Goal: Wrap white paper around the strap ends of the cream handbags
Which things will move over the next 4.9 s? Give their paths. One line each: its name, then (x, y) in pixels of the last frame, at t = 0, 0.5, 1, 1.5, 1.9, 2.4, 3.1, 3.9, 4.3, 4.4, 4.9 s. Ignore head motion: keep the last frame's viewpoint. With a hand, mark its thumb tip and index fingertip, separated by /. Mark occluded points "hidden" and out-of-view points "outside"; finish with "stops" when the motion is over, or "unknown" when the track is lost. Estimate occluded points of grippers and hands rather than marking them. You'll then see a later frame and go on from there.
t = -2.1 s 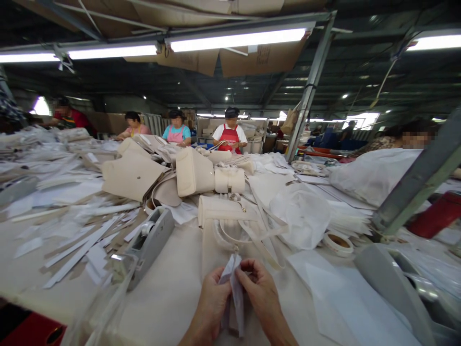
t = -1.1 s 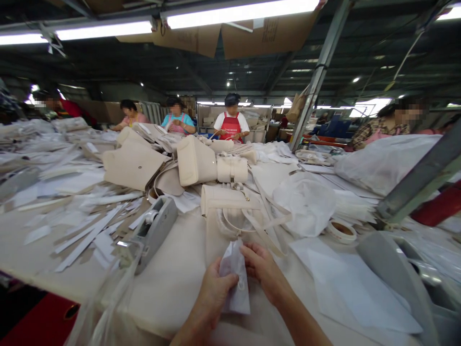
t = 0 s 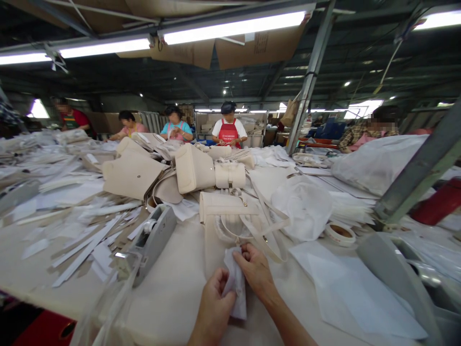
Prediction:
white wrapping paper sheet: (236, 283) (237, 284) (236, 280) (237, 281) (237, 287) (238, 288) (238, 285) (240, 286) (243, 286) (245, 287) (247, 287)
left hand: (238, 293)/(235, 282) (241, 262)/(245, 266) (243, 273)/(244, 267) (241, 271)/(240, 267) (242, 278)/(241, 275) (242, 292)/(243, 275) (240, 294)/(244, 277) (227, 306)/(248, 284) unknown
right hand: (234, 251)/(236, 256) (236, 252)/(238, 256) (243, 275)/(247, 264) (246, 321)/(244, 271) (247, 321)/(239, 289) (256, 304)/(249, 289) (243, 298)/(246, 298) (241, 308)/(246, 284) (241, 305)/(245, 284) (240, 307)/(245, 284) (261, 287)/(250, 288)

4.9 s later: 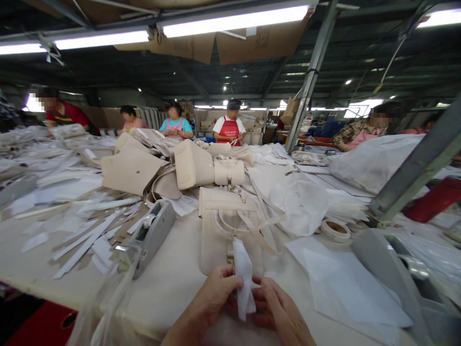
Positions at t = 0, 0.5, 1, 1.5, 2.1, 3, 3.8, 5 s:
white wrapping paper sheet: (243, 279) (231, 279) (232, 267) (230, 263) (231, 257) (232, 277) (238, 278) hidden
left hand: (245, 285)/(250, 282) (237, 284)/(229, 276) (238, 284)/(227, 279) (235, 275)/(227, 253) unknown
right hand: (257, 279)/(246, 280) (234, 255)/(241, 265) (235, 247)/(240, 252) (235, 245)/(240, 249) (235, 241)/(238, 245) (232, 246)/(233, 244) (236, 244)/(241, 243) (320, 253)/(313, 254)

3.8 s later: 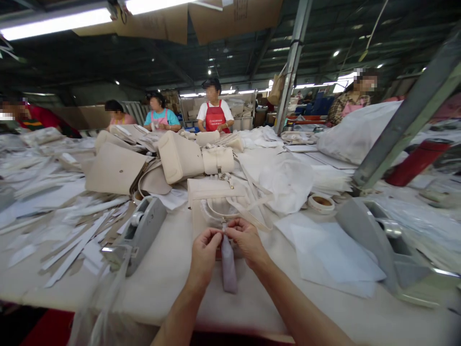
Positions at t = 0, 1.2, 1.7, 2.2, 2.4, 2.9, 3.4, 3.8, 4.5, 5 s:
white wrapping paper sheet: (228, 261) hidden hidden (218, 245) (225, 260) (218, 249) (218, 247) (220, 258) stops
right hand: (224, 230)/(230, 229) (302, 228)/(296, 230) (424, 253)/(428, 264) outside (393, 306)/(405, 318) (223, 236)/(225, 239) (223, 235)/(226, 238) (228, 236)/(230, 239) (227, 233)/(229, 237) (218, 226)/(214, 239)

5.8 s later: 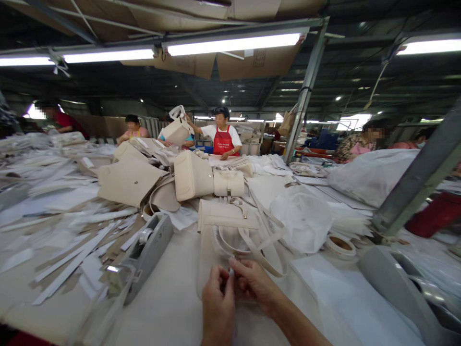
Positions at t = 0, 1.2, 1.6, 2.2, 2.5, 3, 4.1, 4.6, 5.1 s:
white wrapping paper sheet: (232, 293) hidden hidden (231, 284) (227, 289) (226, 284) (228, 314) (222, 265) (218, 235)
right hand: (229, 258)/(230, 274) outside outside (315, 333)/outside (229, 279)/(232, 283) (232, 279)/(234, 281) (227, 282)/(226, 272) (240, 304)/(235, 305) (285, 266)/(274, 268)

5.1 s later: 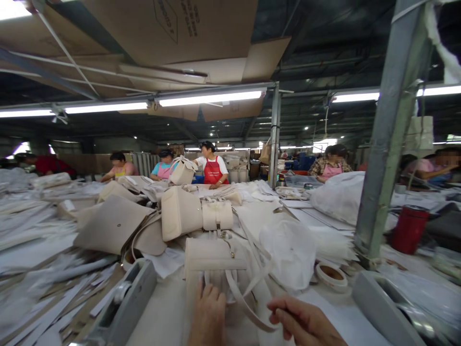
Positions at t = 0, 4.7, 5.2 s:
cream handbag with straps: (218, 284) (236, 306) (211, 339)
small white paper piece: hidden (270, 275) (214, 300)
left hand: (225, 320)/(229, 307) (214, 284)/(213, 303) (207, 292)/(206, 295)
right hand: (272, 311)/(264, 316) (274, 270)/(271, 266) (220, 304)/(214, 298)

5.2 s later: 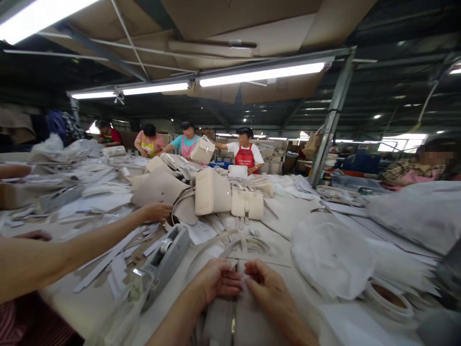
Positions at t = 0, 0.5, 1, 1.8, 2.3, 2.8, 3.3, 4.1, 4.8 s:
left hand: (237, 266)/(234, 268) (240, 270)/(238, 271) (243, 266)/(237, 271) (240, 277)/(237, 276) (236, 278)/(232, 268) (238, 277)/(234, 272) (237, 278)/(233, 272) (241, 276)/(236, 274) (238, 279)/(236, 276)
right hand: (249, 280)/(243, 273) (250, 274)/(246, 247) (246, 271)/(243, 249) (245, 271)/(242, 253) (247, 275)/(245, 257) (245, 273)/(243, 256) (246, 269)/(244, 253) (242, 274)/(242, 257) (239, 272)/(235, 269)

